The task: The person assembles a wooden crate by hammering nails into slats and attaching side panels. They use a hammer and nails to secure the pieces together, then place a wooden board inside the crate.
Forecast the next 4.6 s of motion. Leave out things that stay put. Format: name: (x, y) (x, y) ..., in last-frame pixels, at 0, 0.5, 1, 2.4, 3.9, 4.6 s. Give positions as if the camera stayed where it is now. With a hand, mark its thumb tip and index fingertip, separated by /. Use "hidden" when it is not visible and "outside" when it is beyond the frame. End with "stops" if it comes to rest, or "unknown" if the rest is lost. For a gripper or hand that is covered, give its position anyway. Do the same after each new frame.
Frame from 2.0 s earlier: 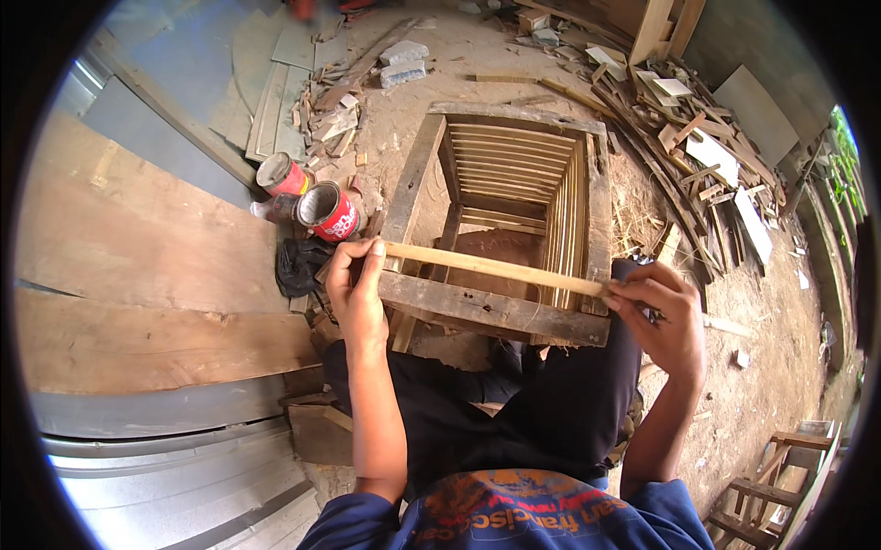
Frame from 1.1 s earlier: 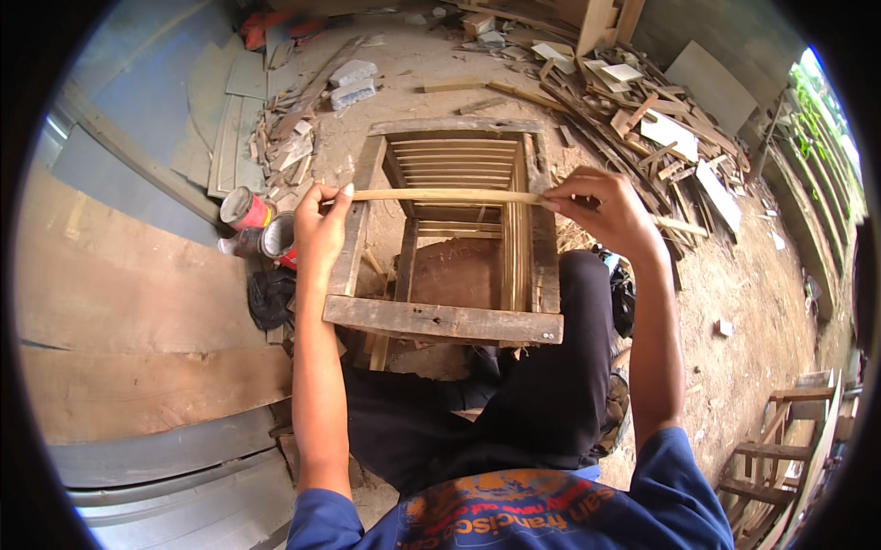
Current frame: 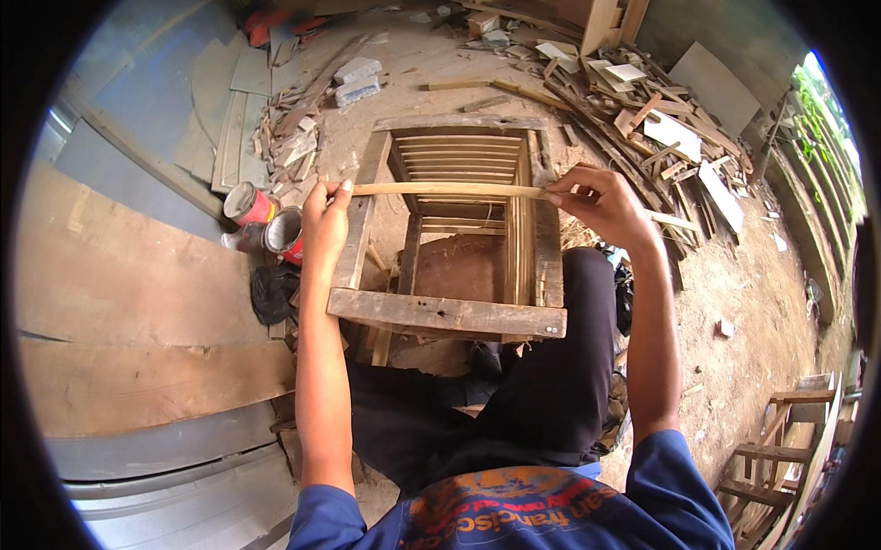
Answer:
long thin bamboo strip: (498, 190) (498, 187) (502, 247) (480, 285) hidden (553, 241)
wooden crate with bamboo slats: (454, 230) (454, 230) (454, 230) (454, 230) (472, 244) (476, 253)
left hand: (347, 182)/(345, 195) (350, 179)/(346, 183) (368, 154)/(368, 161) (326, 269)/(335, 252) (607, 295)/(570, 271) (405, 245)/(366, 217)
right hand: (556, 200)/(552, 191) (557, 204)/(554, 196) (573, 306)/(573, 289) (578, 305)/(569, 282) (602, 260)/(598, 259) (563, 269)/(562, 260)

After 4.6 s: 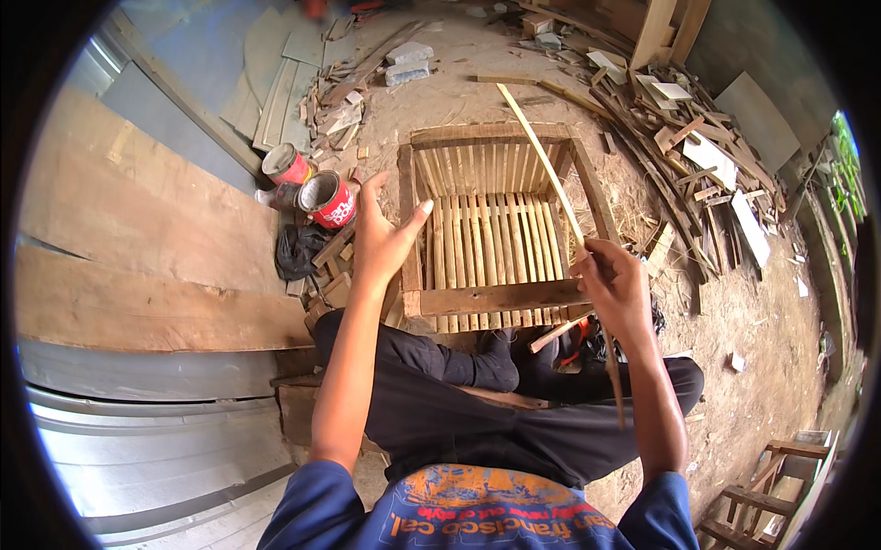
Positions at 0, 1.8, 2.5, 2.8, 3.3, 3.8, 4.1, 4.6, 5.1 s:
long thin bamboo strip: (574, 227) (491, 255) (481, 247) (482, 252) (481, 251) (477, 247) (479, 249) (478, 247) (495, 274)
wooden crate with bamboo slats: (498, 227) (506, 211) (502, 207) (504, 203) (503, 202) (503, 203) (504, 203) (506, 205) (506, 211)
left hand: (432, 210)/(399, 180) (439, 200)/(463, 201) (439, 196)/(455, 193) (442, 198)/(451, 197) stops
right hand: (581, 254)/(581, 247) (510, 295)/(508, 264) (495, 277)/(493, 251) (498, 279)/(497, 252) (495, 278)/(495, 250) (493, 279)/(483, 250) (493, 279)/(485, 250) (493, 276)/(483, 250) (524, 279)/(527, 248)

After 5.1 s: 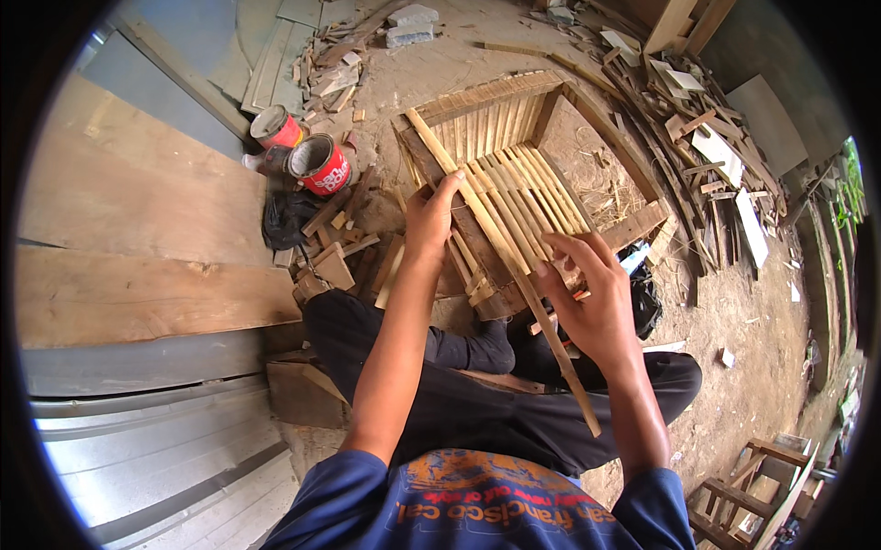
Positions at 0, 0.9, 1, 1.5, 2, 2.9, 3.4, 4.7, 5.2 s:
long thin bamboo strip: (505, 256) (497, 268) (498, 275) (506, 271) (505, 265) (507, 260) (508, 272) (528, 268) (547, 258)
right hand: (545, 270)/(550, 237) (556, 307)/(561, 268) (581, 298)/(584, 262) (540, 295)/(547, 262) (539, 288)/(554, 302) (537, 301)/(527, 320) (533, 301)/(523, 322) (545, 295)/(535, 316) (568, 288)/(554, 304)

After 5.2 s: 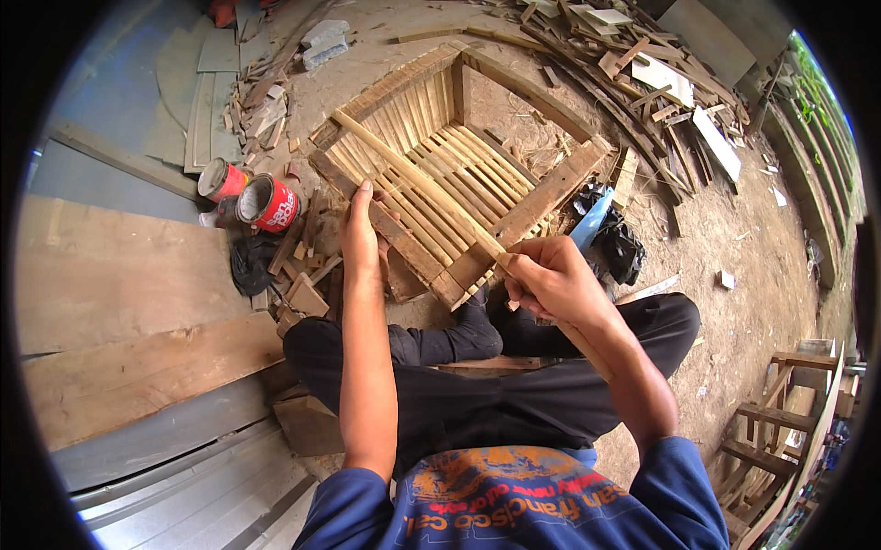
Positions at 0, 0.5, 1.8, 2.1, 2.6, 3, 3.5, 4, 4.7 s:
long thin bamboo strip: (480, 235) (493, 224) (581, 186) (589, 179) (538, 202) (480, 213) (469, 201) (502, 174) (590, 243)
left hand: (363, 182)/(377, 188) (363, 184)/(378, 190) (362, 186)/(378, 197) (362, 190)/(374, 192) (362, 195)/(377, 199) (361, 192)/(379, 199) (363, 190)/(379, 189) (363, 192)/(376, 192) (376, 218)/(404, 218)
right hand: (511, 260)/(502, 280) (519, 245)/(516, 268) (593, 191)/(580, 206) (595, 192)/(581, 204) (546, 210)/(529, 225) (482, 216)/(466, 232) (468, 198)/(465, 202) (514, 192)/(501, 179) (574, 264)/(557, 254)

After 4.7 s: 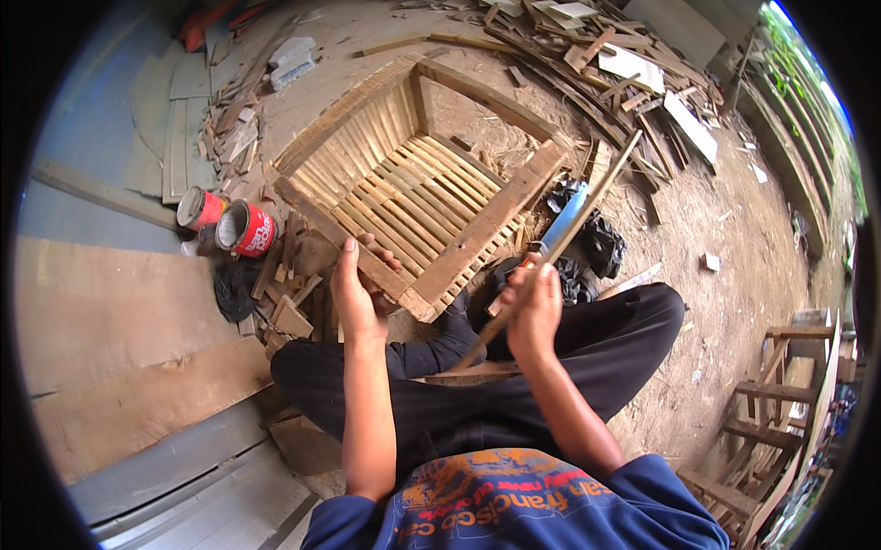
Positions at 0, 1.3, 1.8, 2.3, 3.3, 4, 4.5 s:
long thin bamboo strip: (562, 243) (478, 241) (464, 249) (461, 258) (525, 249) (546, 238) (515, 217)
wooden crate with bamboo slats: (420, 186) (452, 190) (456, 192) (457, 190) (443, 191) (405, 186) (332, 151)
left hand: (343, 240)/(371, 237) (503, 229)/(489, 207) (496, 218)/(483, 222) (492, 214)/(486, 233) (479, 244)/(452, 210) (413, 188)/(365, 164) (305, 149)/(278, 159)
right hand: (547, 266)/(529, 257) (425, 296)/(425, 290) (420, 296)/(408, 308) (426, 296)/(411, 314) (495, 263)/(486, 260) (538, 262)/(518, 262) (510, 256)/(487, 260)

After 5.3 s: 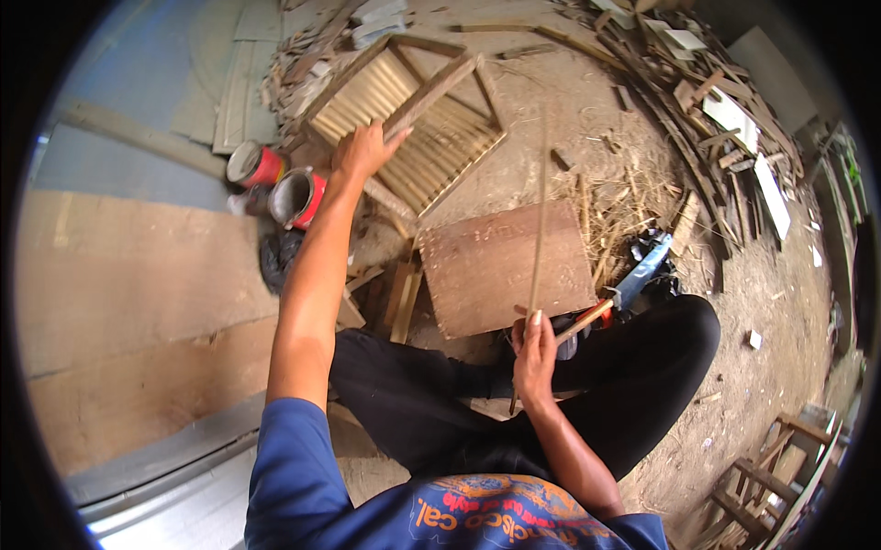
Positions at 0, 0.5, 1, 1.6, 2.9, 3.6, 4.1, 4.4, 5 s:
long thin bamboo strip: (535, 268) (532, 260) (576, 268) (619, 245) (663, 167) (620, 117) (606, 110) (601, 113) (609, 122)
wooden crate with bamboo slats: (406, 126) (418, 133) (421, 128) (393, 95) (544, 239) stops
left hand: (413, 131)/(378, 130) (440, 164)/(415, 149) (500, 109)/(472, 117) (326, 10)/(340, 30) (387, 303)/(411, 293) (341, 166)/(350, 148) (407, 96)/(405, 96) (402, 102)/(400, 109) (400, 115)/(399, 122)
right hand: (536, 316)/(514, 312) (529, 314)/(509, 310) (553, 318)/(530, 313) (602, 308)/(574, 300) (640, 215)/(665, 193) (682, 154)/(673, 132) (664, 137)/(653, 114) (661, 137)/(653, 119) (663, 143)/(654, 127)

